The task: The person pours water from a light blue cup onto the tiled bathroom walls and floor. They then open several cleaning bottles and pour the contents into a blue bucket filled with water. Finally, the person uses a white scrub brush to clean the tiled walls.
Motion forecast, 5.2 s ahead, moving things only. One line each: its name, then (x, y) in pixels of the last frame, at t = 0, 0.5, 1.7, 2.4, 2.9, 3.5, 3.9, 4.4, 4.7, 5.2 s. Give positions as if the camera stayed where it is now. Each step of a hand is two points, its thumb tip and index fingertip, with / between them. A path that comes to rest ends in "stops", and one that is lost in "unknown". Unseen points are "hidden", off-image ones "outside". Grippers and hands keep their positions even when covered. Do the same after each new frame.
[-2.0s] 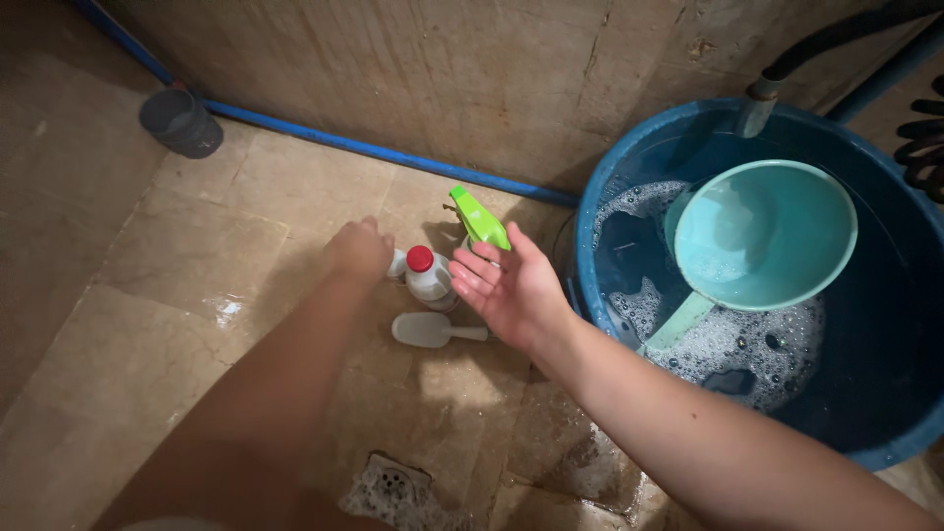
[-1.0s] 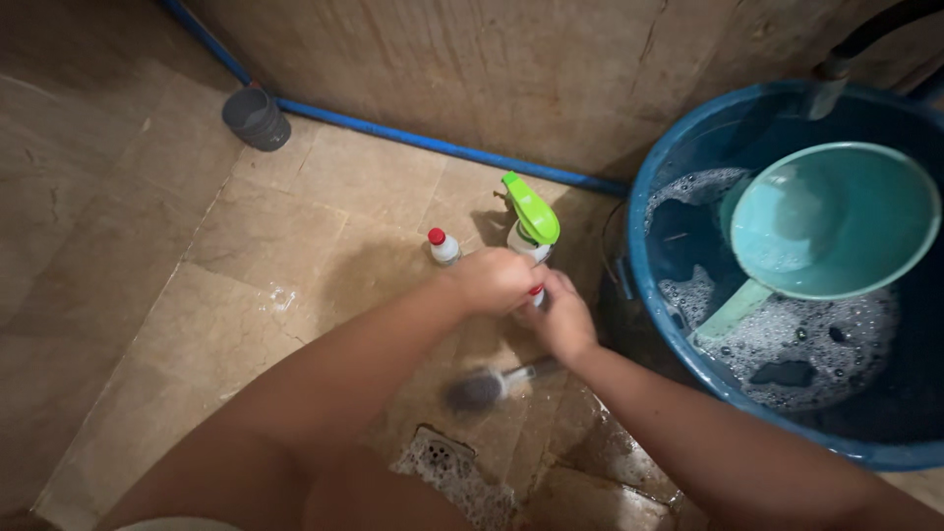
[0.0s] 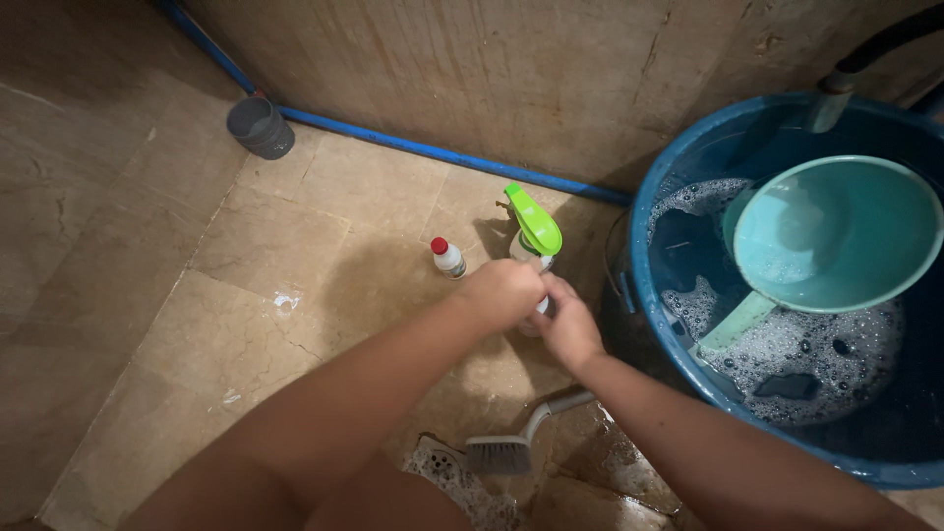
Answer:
large white cleaner bottle with red-striped label: (537, 311) (532, 305) (525, 326) (519, 345) (515, 359) (585, 313) (764, 250) (840, 232) (877, 232) (875, 231)
red screw cap of the large bottle: (529, 277) (508, 276) hidden hidden hidden hidden hidden hidden hidden hidden
left hand: (531, 313)/(534, 292) (525, 284)/(510, 278) (524, 321)/(521, 309) (516, 312)/(516, 305) (514, 314)/(513, 309) (588, 198)/(580, 185) (757, 95)/(750, 66) (856, 72)/(881, 40) (871, 91)/(890, 59) (889, 91)/(881, 73)
right hand: (525, 312)/(530, 285) (524, 317)/(552, 272) (528, 315)/(528, 284) (513, 323)/(510, 284) (508, 312)/(515, 294) (555, 209)/(574, 169) (705, 104)/(730, 90) (768, 89)/(784, 57) (780, 108)/(773, 71) (777, 120)/(768, 88)

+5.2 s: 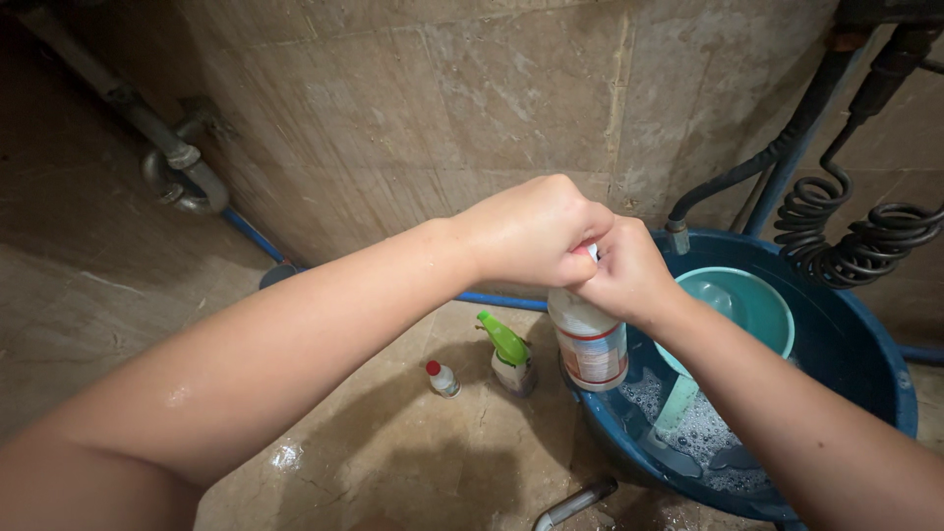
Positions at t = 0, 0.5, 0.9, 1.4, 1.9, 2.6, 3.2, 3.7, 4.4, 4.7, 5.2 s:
large white cleaner bottle with red-striped label: (588, 332) (590, 329) (593, 338) (589, 339) (593, 349) (582, 350) (590, 357) (582, 360) stops
left hand: (584, 259)/(584, 249) (569, 256)/(572, 237) (584, 262)/(584, 249) (571, 269)/(574, 254) (554, 274)/(555, 259) (557, 273)/(561, 264) (559, 291)/(554, 274) (557, 285)/(555, 273) (549, 294)/(559, 279) (558, 298)/(560, 282) (573, 298)/(572, 281)
right hand: (560, 269)/(556, 251) (558, 268)/(554, 246) (554, 274)/(557, 243) (552, 282)/(548, 256) (544, 287)/(538, 258) (542, 295)/(531, 268) (532, 300)/(534, 275) (539, 308)/(533, 287) (536, 305)/(529, 276) (540, 303)/(534, 278) (549, 304)/(543, 279)

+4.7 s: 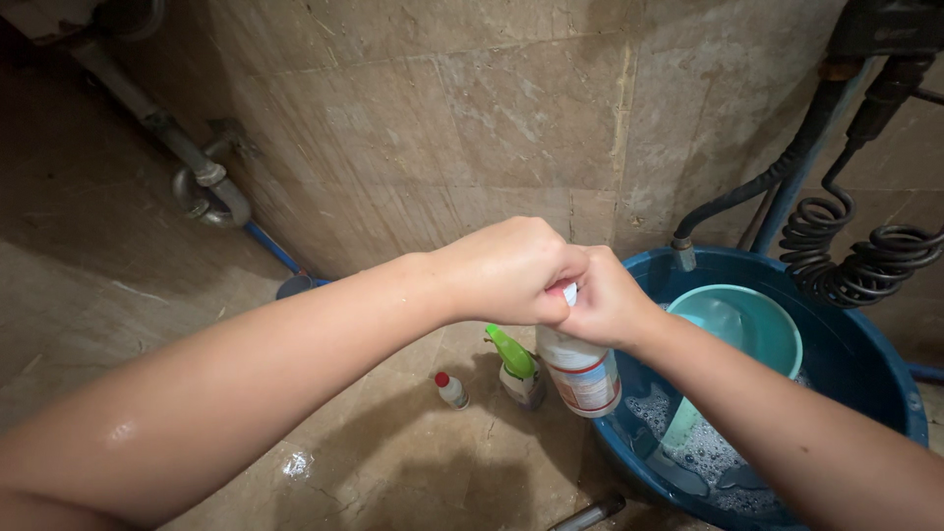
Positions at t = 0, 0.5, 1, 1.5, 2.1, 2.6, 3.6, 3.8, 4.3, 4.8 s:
large white cleaner bottle with red-striped label: (580, 366) (576, 367) (577, 359) (580, 359) (576, 361) (571, 369) (574, 367) (572, 369) (573, 351) (651, 340)
left hand: (554, 304)/(556, 288) (568, 304)/(567, 288) (562, 296)/(556, 281) (572, 303)/(573, 277) (558, 290)/(550, 280) (558, 309)/(559, 290) (562, 309)/(556, 295) (563, 313)/(562, 299) (567, 296)/(568, 286) (566, 293)/(569, 285)
right hand: (538, 310)/(532, 286) (546, 311)/(541, 287) (550, 306)/(552, 289) (548, 303)/(541, 274) (550, 304)/(543, 286) (534, 318)/(531, 291) (552, 325)/(538, 305) (556, 328)/(542, 313) (565, 400)/(559, 299) (625, 375)/(666, 304)

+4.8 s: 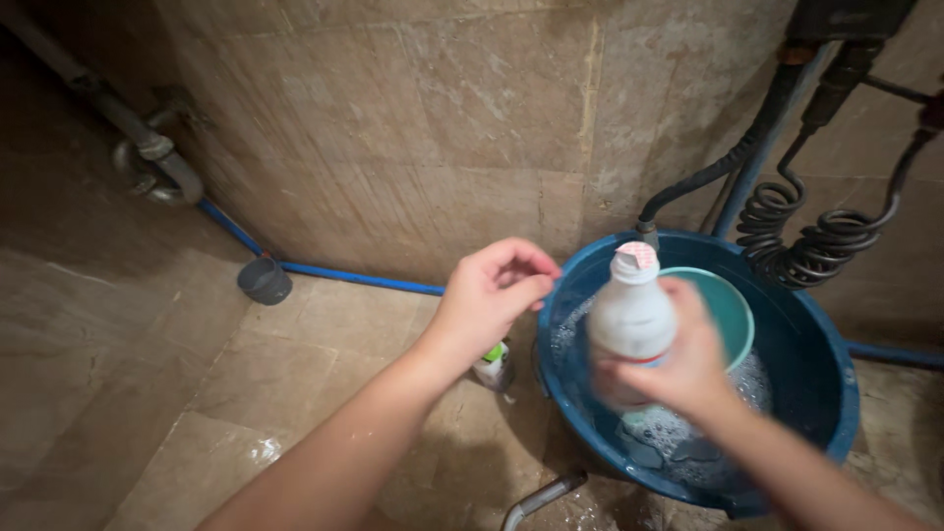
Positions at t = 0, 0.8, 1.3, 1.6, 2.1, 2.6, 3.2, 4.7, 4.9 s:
large white cleaner bottle with red-striped label: (631, 327) (800, 352) (821, 351) (824, 353) (813, 347) (799, 348) (771, 335) (761, 343) (757, 342)
left hand: (549, 283)/(550, 275) (572, 374)/(570, 363) (574, 388)/(566, 374) (575, 388)/(561, 374) (573, 386)/(560, 375) (575, 386)/(562, 375) (575, 386)/(561, 376) (583, 388)/(578, 379) (633, 429)/(632, 423)
right hand: (608, 364)/(644, 291) (779, 384)/(817, 320) (804, 378)/(825, 317) (804, 382)/(829, 317) (797, 374)/(814, 310) (790, 373)/(795, 317) (760, 351)/(762, 302) (760, 382)/(789, 313) (732, 363)/(767, 312)

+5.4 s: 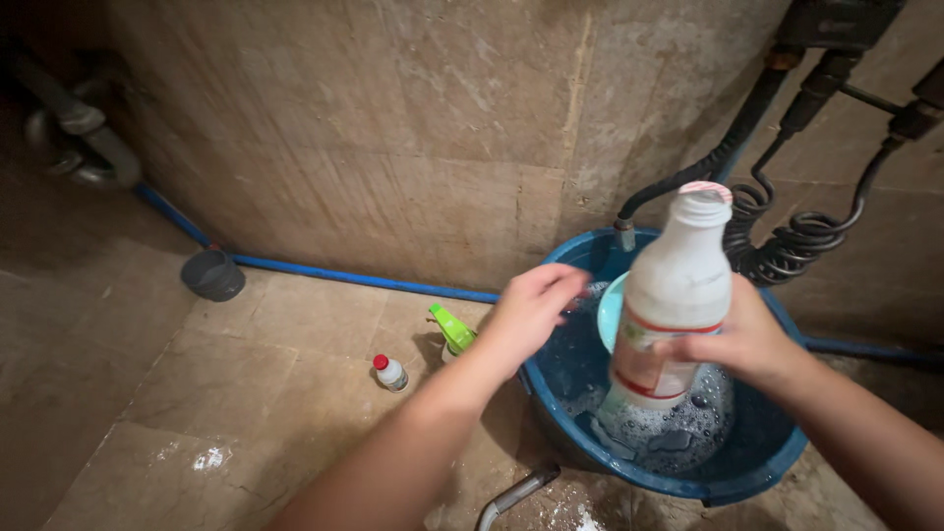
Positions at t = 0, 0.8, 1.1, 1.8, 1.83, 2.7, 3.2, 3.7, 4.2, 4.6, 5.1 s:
large white cleaner bottle with red-striped label: (673, 302) (515, 333) (488, 350) (485, 357) (484, 359) (481, 371) (477, 378) (476, 379) (469, 401) (427, 376) (446, 361)
red screw cap of the large bottle: hidden (435, 247) (417, 255) (388, 309) (386, 314) (393, 317) (388, 343) (402, 340) (407, 366) (412, 356) (434, 333)
left hand: (577, 280)/(588, 277) (446, 258)/(455, 243) (433, 256)/(445, 246) (430, 324)/(425, 293) (429, 330)/(425, 293) (414, 332)/(427, 306) (425, 340)/(428, 317) (427, 348)/(421, 336) (438, 382)/(424, 365) (424, 363)/(412, 355) (440, 339)/(427, 330)
right hand: (665, 350)/(648, 286) (513, 373)/(499, 303) (487, 386)/(473, 316) (478, 383)/(481, 320) (478, 383)/(480, 321) (473, 408)/(470, 351) (475, 412)/(474, 349) (474, 415)/(478, 350) (470, 438)/(457, 376) (554, 342)/(539, 334) (671, 356)/(662, 372)

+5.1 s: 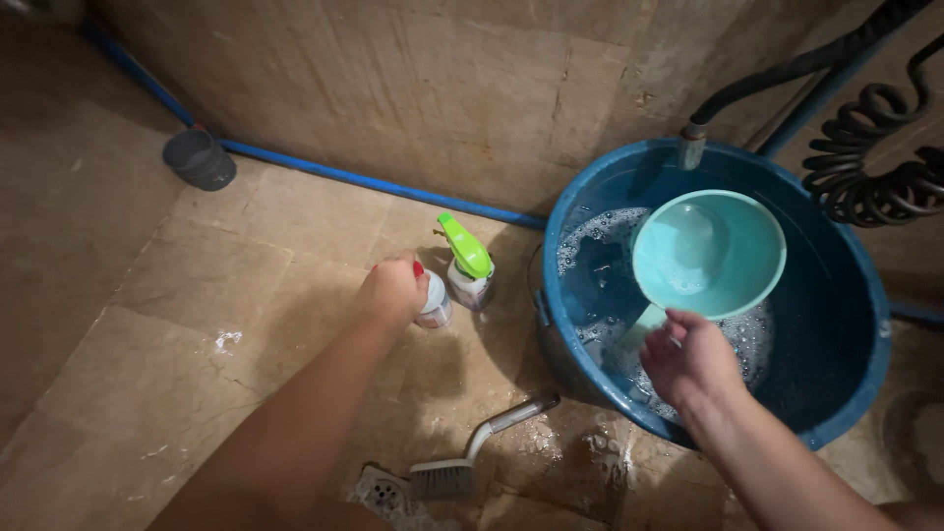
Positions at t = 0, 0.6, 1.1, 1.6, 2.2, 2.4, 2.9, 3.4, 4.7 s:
light blue plastic water dipper: (708, 255) (666, 256) (628, 309) (737, 275) (656, 287) (646, 294) (725, 273) (839, 221) (852, 203)
left hand: (425, 276)/(412, 266) (431, 282)/(415, 266) (541, 297)/(534, 273) (579, 339)/(574, 298) (582, 335)/(577, 294) (584, 327)/(577, 289) (585, 330)/(575, 283) (585, 337)/(580, 289) (480, 365)/(450, 327)
right hand: (672, 307)/(659, 322) (655, 330)/(667, 336) (637, 348)/(634, 358) (739, 333)/(751, 346) (644, 353)/(649, 352) (630, 335)/(630, 352) (693, 323)/(700, 336) (759, 312)/(769, 308) (709, 345)/(731, 403)

